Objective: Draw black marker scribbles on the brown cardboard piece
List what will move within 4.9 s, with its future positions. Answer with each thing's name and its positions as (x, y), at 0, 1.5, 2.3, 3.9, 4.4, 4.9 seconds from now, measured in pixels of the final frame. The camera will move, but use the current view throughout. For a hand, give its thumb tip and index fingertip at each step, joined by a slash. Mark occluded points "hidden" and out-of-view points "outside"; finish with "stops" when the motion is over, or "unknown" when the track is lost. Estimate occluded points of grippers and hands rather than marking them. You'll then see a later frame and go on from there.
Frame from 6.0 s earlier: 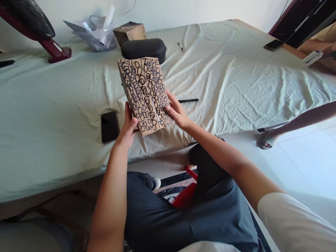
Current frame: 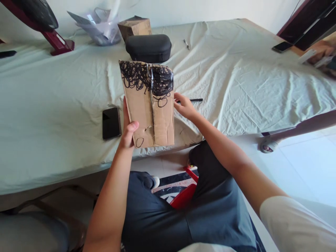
black marker: (191, 100) (181, 98) (180, 101) (181, 91) (184, 92) (176, 78)
left hand: (136, 121)/(137, 103) (137, 119)/(132, 96) (136, 120)/(139, 107) unknown
right hand: (171, 99)/(167, 98) (178, 98)/(177, 96) (182, 107)/(176, 94) (161, 84)/(159, 88) (161, 85)/(163, 93) (158, 69)/(154, 67)

